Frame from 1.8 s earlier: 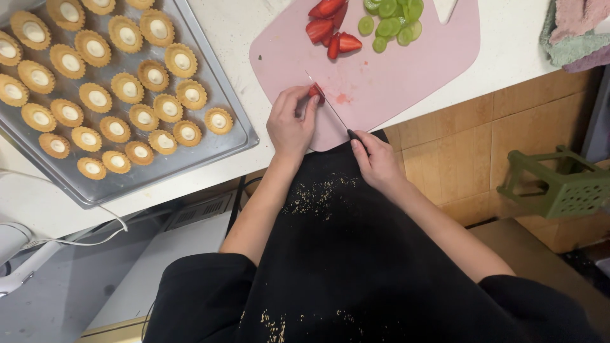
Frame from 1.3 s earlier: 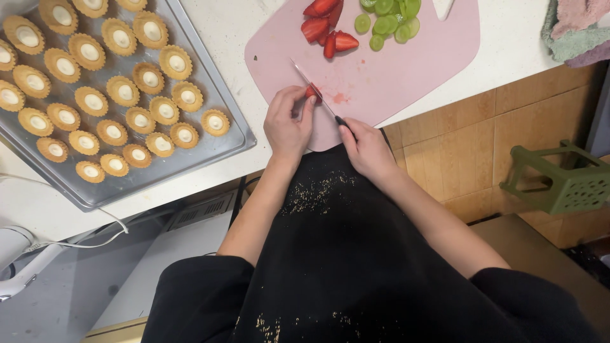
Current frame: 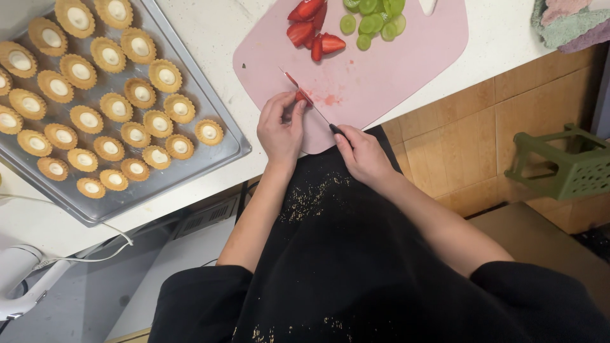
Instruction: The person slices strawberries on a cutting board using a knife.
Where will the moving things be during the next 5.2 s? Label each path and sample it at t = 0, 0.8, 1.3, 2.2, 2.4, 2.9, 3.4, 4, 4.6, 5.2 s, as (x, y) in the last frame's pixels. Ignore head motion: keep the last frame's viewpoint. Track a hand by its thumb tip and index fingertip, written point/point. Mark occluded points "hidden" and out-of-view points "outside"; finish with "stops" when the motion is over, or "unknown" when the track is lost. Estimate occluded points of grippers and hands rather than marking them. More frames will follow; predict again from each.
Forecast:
black-handled knife: (318, 112) (327, 119) (334, 119) (323, 117) (322, 117) (317, 111) (343, 131) (340, 116) (326, 118) (321, 116)
left hand: (303, 101)/(295, 96) (302, 99)/(294, 96) (304, 101)/(296, 96) (302, 103)/(296, 97) (302, 102)/(297, 97) (303, 101)/(297, 97) (305, 101)/(297, 97) (308, 106)/(307, 91) (299, 106)/(277, 83) (298, 105)/(290, 98)
right hand: (338, 137)/(336, 129) (344, 142)/(344, 134) (355, 144)/(351, 138) (340, 139)/(339, 131) (341, 139)/(339, 132) (336, 134)/(336, 125) (363, 154)/(364, 145) (359, 137)/(361, 128) (350, 139)/(348, 132) (340, 141)/(337, 140)

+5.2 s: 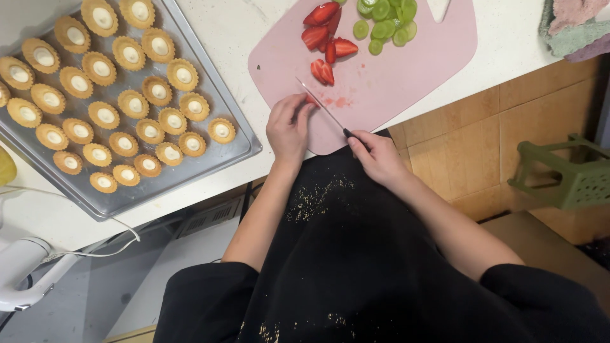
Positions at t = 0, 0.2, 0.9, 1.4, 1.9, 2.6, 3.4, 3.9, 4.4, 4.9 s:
black-handled knife: (333, 116) (330, 115) (328, 118) (328, 119) (326, 116) (338, 128) (366, 123) (363, 124) (352, 119) (339, 119)
left hand: (311, 104)/(304, 97) (311, 103)/(304, 96) (307, 103)/(303, 100) (307, 102)/(303, 101) (306, 102)/(303, 99) (307, 101)/(303, 98) (327, 95)/(329, 88) (322, 75)/(321, 63) (312, 110)/(310, 98) (308, 96)/(307, 96)
right hand: (351, 141)/(347, 140) (349, 141)/(345, 138) (346, 142)/(345, 134) (346, 142)/(344, 134) (345, 140)/(345, 131) (356, 150)/(355, 143) (385, 145)/(389, 134) (384, 148)/(385, 137) (371, 143)/(366, 144) (357, 141)/(354, 139)

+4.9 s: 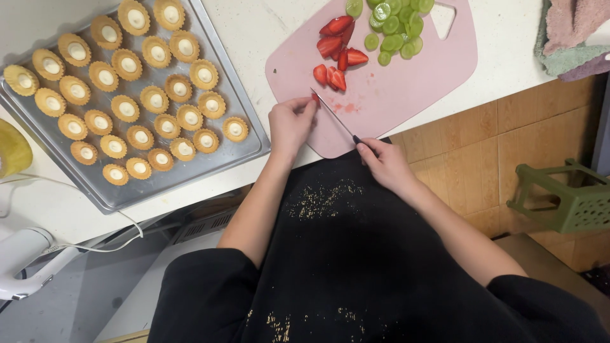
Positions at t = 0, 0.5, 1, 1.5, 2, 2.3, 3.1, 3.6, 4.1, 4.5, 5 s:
black-handled knife: (343, 125) (338, 121) (336, 120) (332, 112) (342, 125) (366, 133) (411, 112) (431, 117) (437, 120) (410, 112) (426, 115)
left hand: (315, 101)/(314, 101) (311, 95)/(312, 100) (311, 96)/(313, 99) (311, 94)/(312, 97) (306, 93)/(309, 96) (313, 94)/(311, 97) (320, 108)/(316, 98) (275, 49)/(273, 47) outside (272, 69)/(265, 63) outside
right hand: (359, 146)/(356, 145) (354, 143)/(352, 139) (351, 143)/(350, 138) (349, 137)/(349, 130) (357, 145)/(355, 139) (383, 155)/(382, 148) (427, 143)/(418, 139) (443, 149)/(434, 145) (447, 156)/(437, 152) (422, 145)/(416, 139) (436, 149)/(429, 144)

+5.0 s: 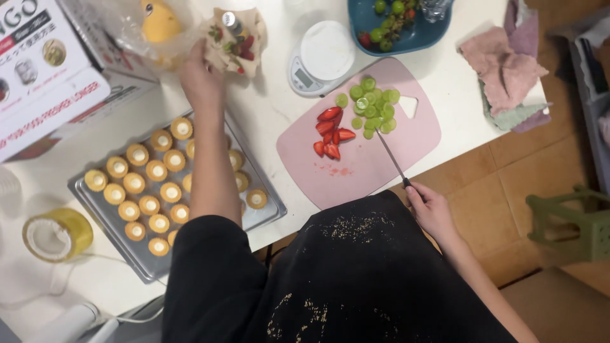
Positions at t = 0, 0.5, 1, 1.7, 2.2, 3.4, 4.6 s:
black-handled knife: (396, 165) (412, 163) (437, 157) (484, 150) (406, 147) (343, 163) (376, 170)
dark red strawberry: (394, 6) (394, 6) (394, 6) (364, 92) (343, 155) (319, 158) (338, 162)
left hand: (216, 63)/(210, 45) (345, 168)/(341, 164) (368, 97)/(363, 90) (399, 33)/(399, 20) (352, 159)/(338, 148) (325, 164)/(312, 158) (346, 169)/(349, 157)
right hand: (409, 190)/(405, 188) (428, 191)/(421, 187) (456, 183)/(447, 180) (495, 175)/(484, 174) (429, 164)/(417, 169) (362, 178)/(360, 177) (395, 183)/(396, 172)

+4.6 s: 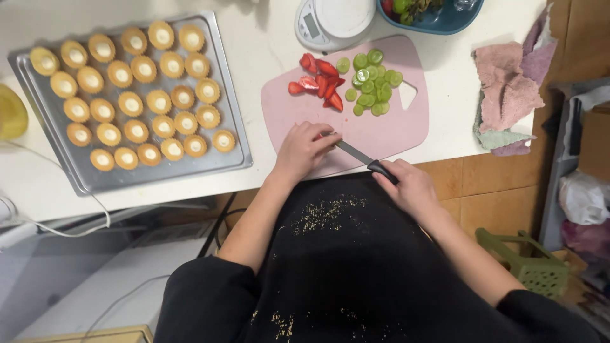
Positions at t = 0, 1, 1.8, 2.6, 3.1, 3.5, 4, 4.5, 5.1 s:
black-handled knife: (360, 157) (357, 153) (328, 148) (324, 144) (333, 159) (344, 149) (363, 155) (341, 155) (327, 154)
dark red strawberry: (324, 138) (321, 131) (311, 124) (310, 125) (309, 126) (311, 121) (320, 139) (312, 129) (310, 125)
left hand: (330, 148)/(337, 136) (311, 137)/(319, 116) (310, 127)/(306, 118) (309, 126)/(306, 118) (310, 127)/(305, 118) (323, 131)/(326, 120) outside (315, 135)/(307, 121) (311, 129)/(306, 121)
right hand: (376, 176)/(379, 164) (368, 179)/(362, 181) (335, 167)/(333, 163) (332, 165)/(332, 161) (344, 180)/(344, 174) (358, 171)/(363, 162) (374, 181)/(377, 172) (349, 177)/(343, 175) (337, 175)/(337, 168)

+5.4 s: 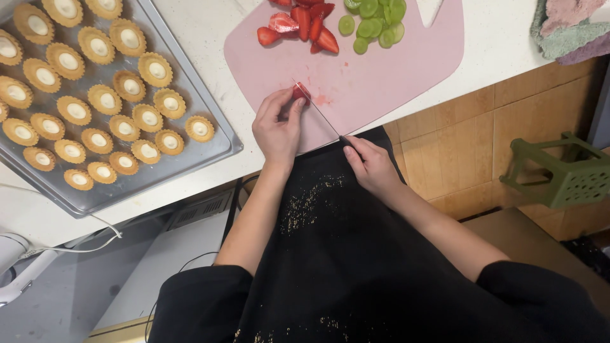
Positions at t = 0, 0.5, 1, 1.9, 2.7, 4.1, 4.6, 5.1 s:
left hand: (302, 100)/(293, 91) (303, 100)/(293, 92) (295, 112)/(307, 88) (300, 103)/(292, 91) (299, 101)/(293, 93) (298, 99)/(290, 92) (300, 106)/(302, 87) (296, 103)/(287, 94)
right hand: (346, 148)/(344, 138) (342, 144)/(341, 136) (357, 147)/(357, 138) (356, 143)/(350, 138) (340, 143)/(339, 132) (346, 147)/(345, 137) (347, 146)/(346, 137) (342, 146)/(339, 138)

